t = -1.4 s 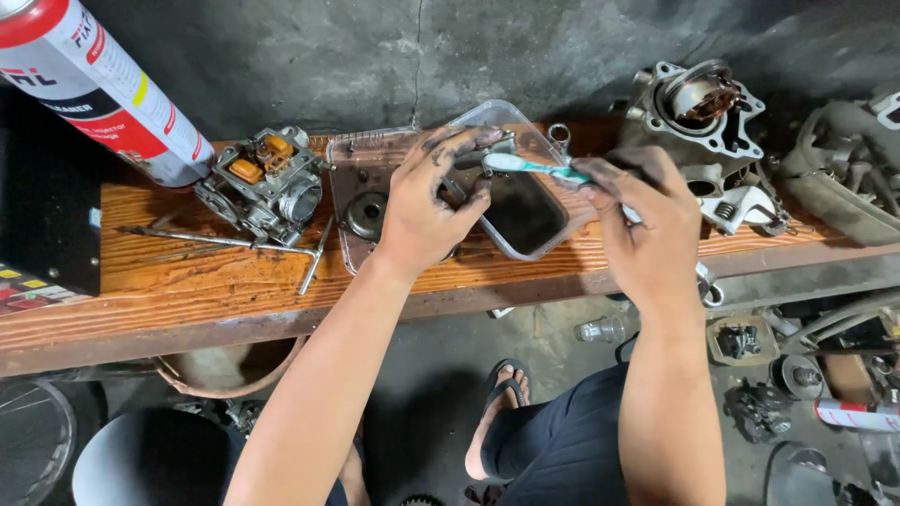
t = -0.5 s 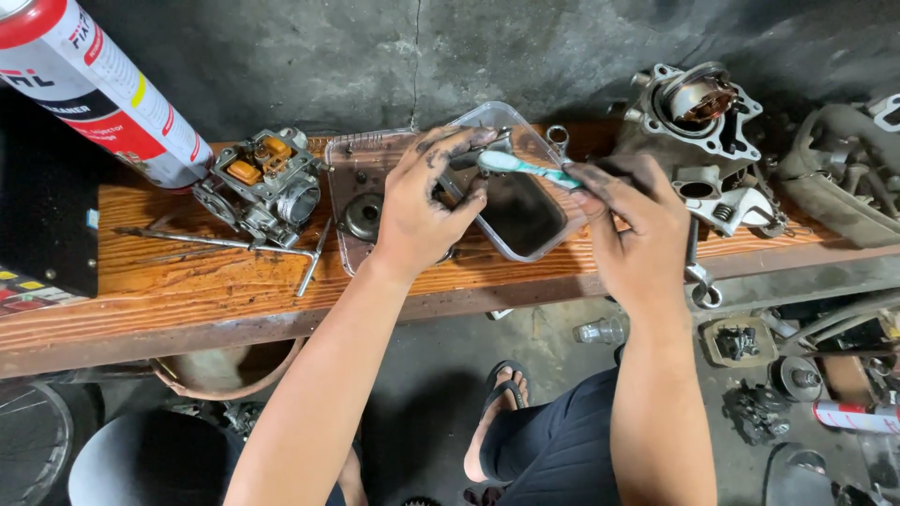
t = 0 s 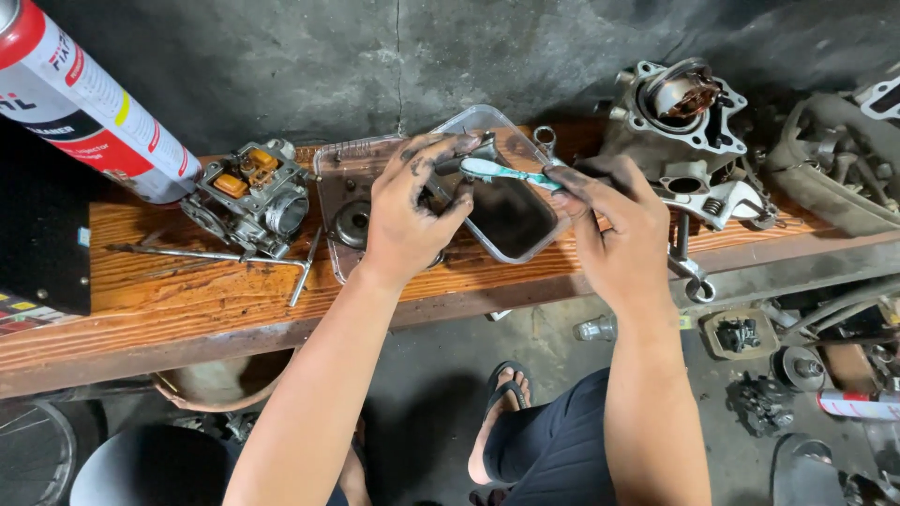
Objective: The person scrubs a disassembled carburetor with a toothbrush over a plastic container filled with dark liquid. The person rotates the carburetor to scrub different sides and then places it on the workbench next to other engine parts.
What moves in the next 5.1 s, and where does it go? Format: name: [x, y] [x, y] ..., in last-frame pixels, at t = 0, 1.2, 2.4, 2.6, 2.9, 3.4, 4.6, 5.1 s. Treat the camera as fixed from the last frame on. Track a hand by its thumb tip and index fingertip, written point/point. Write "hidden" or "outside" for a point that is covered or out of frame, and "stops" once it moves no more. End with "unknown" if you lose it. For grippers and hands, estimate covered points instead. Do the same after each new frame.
teal and white toothbrush: [541, 180] [534, 195] [560, 174] [576, 165] [569, 155] [556, 164] [532, 184] [553, 168]
left hand: [461, 184]/[468, 138] [460, 185]/[456, 136] [465, 181]/[459, 134] [471, 187]/[451, 120] [473, 189]/[448, 114] [471, 196]/[446, 99] [465, 188]/[464, 140] [477, 184]/[473, 134]
right hand: [558, 187]/[553, 176] [532, 207]/[530, 192] [580, 179]/[572, 163] [599, 168]/[591, 156] [595, 159]/[584, 145] [583, 172]/[571, 157] [529, 190]/[525, 179] [573, 181]/[572, 164]

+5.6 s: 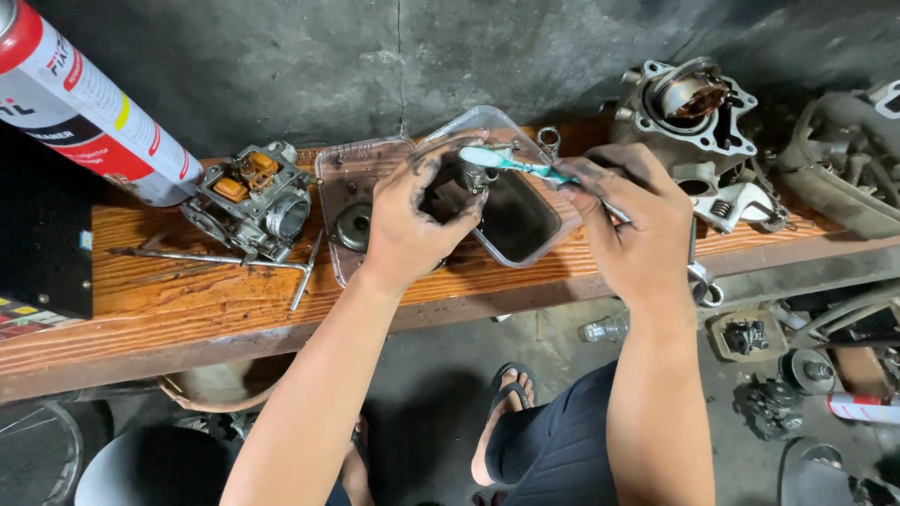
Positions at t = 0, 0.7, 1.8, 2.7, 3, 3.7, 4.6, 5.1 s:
teal and white toothbrush: [546, 171] [582, 174] [590, 171] [573, 194] [572, 191] [559, 165] [573, 163] [569, 166]
gray metal carburetor float bowl: [471, 171] [475, 168] [475, 167] [480, 164] [476, 161] [483, 152] [492, 167] [494, 169]
left hand: [479, 195]/[464, 150] [476, 193]/[476, 141] [476, 189]/[472, 140] [478, 192]/[481, 152] [471, 188]/[473, 148] [480, 182]/[459, 125] [482, 188]/[464, 132] [484, 189]/[468, 134]
right hand: [570, 180]/[563, 164] [608, 178]/[597, 165] [615, 174]/[607, 164] [608, 195]/[593, 190] [595, 194]/[590, 184] [571, 177]/[566, 164] [597, 167]/[583, 152] [603, 164]/[584, 152]

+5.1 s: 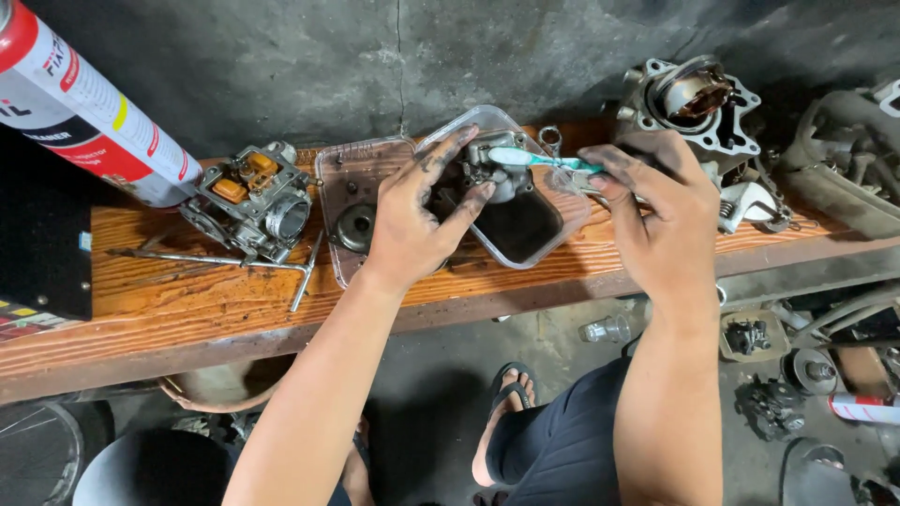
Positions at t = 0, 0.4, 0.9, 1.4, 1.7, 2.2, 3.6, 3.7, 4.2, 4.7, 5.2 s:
teal and white toothbrush: [572, 164] [580, 169] [586, 177] [583, 178] [588, 173] [605, 165] [555, 181] [577, 169] [532, 210] [525, 188] [513, 183]
gray metal carburetor float bowl: [496, 167] [496, 167] [489, 158] [490, 161] [492, 163] [491, 162] [479, 149] [481, 144] [484, 147] [482, 149] [474, 145]
left hand: [486, 188]/[471, 132] [488, 190]/[473, 134] [479, 196]/[466, 132] [485, 194]/[481, 148] [487, 189]/[483, 150] [489, 188]/[482, 149] [477, 179]/[446, 125] [479, 176]/[451, 120] [487, 182]/[456, 124] [480, 180]/[454, 131] [477, 171]/[444, 121]
right hand: [607, 162]/[588, 150] [619, 163]/[596, 153] [618, 172]/[608, 168] [617, 181]/[608, 176] [616, 173]/[603, 163] [634, 160]/[619, 155] [559, 192]/[558, 180] [595, 184]/[591, 172] [541, 234]/[539, 221] [536, 211]/[538, 198] [525, 200]/[518, 188]

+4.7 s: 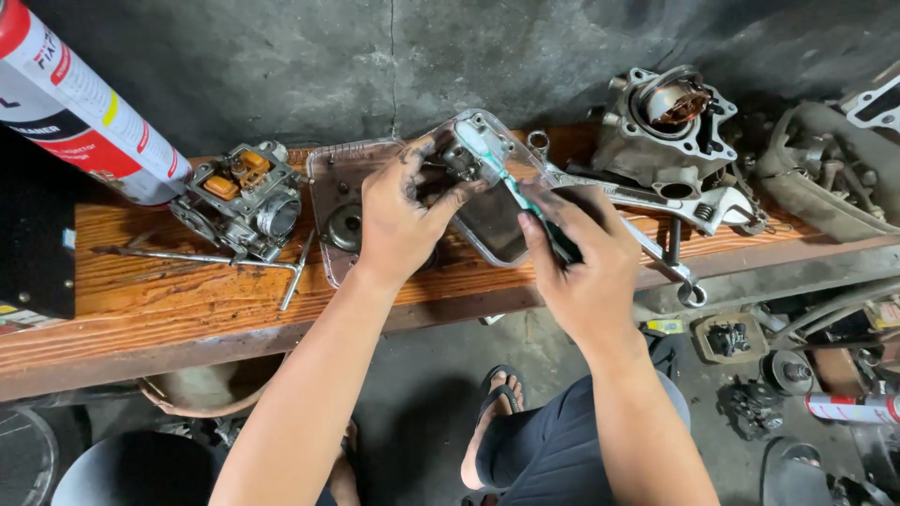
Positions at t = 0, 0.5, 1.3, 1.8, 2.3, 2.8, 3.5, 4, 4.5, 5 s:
teal and white toothbrush: [513, 187] [502, 182] [533, 185] [561, 175] [535, 183] [516, 157] [528, 163] [567, 180] [570, 183] [572, 191]
gray metal carburetor float bowl: [471, 150] [463, 146] [454, 132] [454, 134] [456, 143] [462, 161] [467, 157] [467, 147] [461, 149] [462, 153]
left hand: [470, 180]/[444, 133] [467, 171]/[434, 122] [456, 158]/[420, 103] [462, 166]/[428, 108] [457, 175]/[431, 112] [468, 191]/[455, 132] [463, 187]/[446, 131] [459, 185]/[440, 120] [464, 189]/[445, 121] [457, 186]/[443, 119]
right hand: [524, 209]/[526, 197] [513, 199]/[507, 188] [544, 205]/[535, 190] [570, 197]/[567, 185] [540, 196]/[542, 185] [530, 174]/[525, 156] [543, 180]/[540, 165] [575, 196]/[572, 181] [579, 198]/[576, 185] [579, 209]/[580, 199]

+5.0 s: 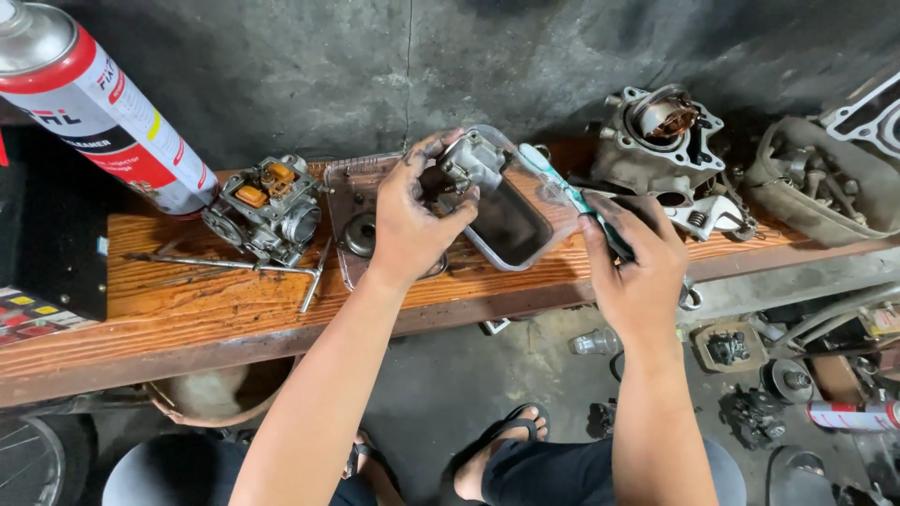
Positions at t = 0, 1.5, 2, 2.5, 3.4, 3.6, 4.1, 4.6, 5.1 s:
teal and white toothbrush: [575, 195] [540, 204] [535, 210] [538, 213] [541, 190] [560, 187] [576, 179] [545, 182] [554, 194]
left hand: [468, 192]/[456, 131] [487, 188]/[462, 128] [487, 191]/[461, 131] [491, 194]/[462, 133] [479, 204]/[458, 134] [482, 206]/[465, 133] [486, 212]/[473, 146] [485, 213]/[462, 146] [480, 206]/[467, 139]
right hand: [582, 212]/[582, 203] [549, 229]/[550, 214] [544, 234]/[544, 220] [545, 239]/[545, 225] [557, 199]/[552, 189] [579, 199]/[573, 187] [590, 191]/[586, 179] [559, 195]/[555, 186] [561, 203]/[562, 196]

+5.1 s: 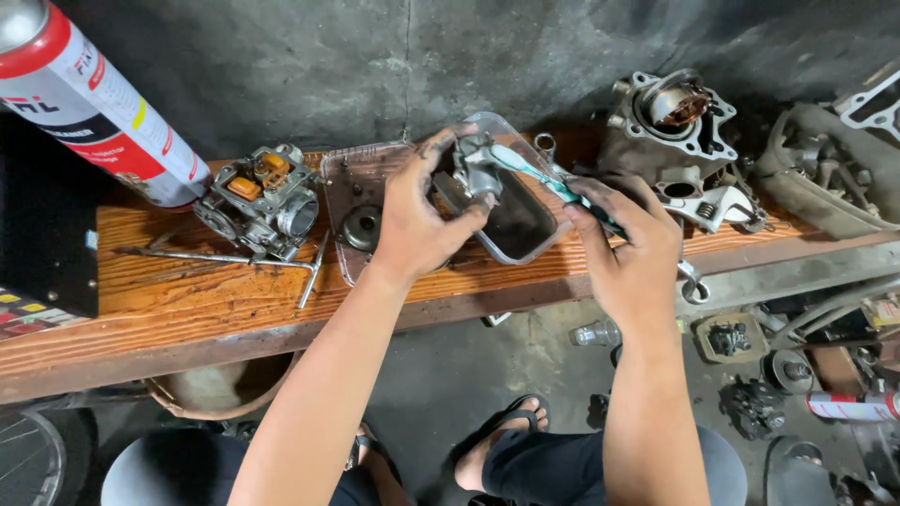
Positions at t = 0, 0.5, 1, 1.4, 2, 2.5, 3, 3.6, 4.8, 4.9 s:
teal and white toothbrush: [561, 188] [549, 199] [549, 202] [540, 174] [567, 164] [568, 162] [577, 155] [555, 180] [565, 138] [540, 157]
gray metal carburetor float bowl: [477, 166] [482, 175] [477, 167] [483, 178] [479, 183] [481, 184] [480, 179] [485, 158] [486, 178] [486, 175]
left hand: [484, 201]/[471, 131] [498, 202]/[482, 146] [486, 193]/[467, 134] [490, 204]/[481, 145] [482, 210]/[489, 150] [479, 212]/[486, 144] [477, 205]/[475, 127] [494, 199]/[468, 115] [480, 203]/[499, 140] [481, 204]/[496, 178]
right hand: [569, 198]/[570, 190] [556, 216]/[558, 206] [556, 218]/[559, 210] [564, 175]/[559, 167] [579, 161]/[575, 155] [576, 163]/[571, 156] [590, 159]/[585, 151] [561, 189]/[560, 183] [597, 129]/[584, 119] [575, 140]/[555, 137]

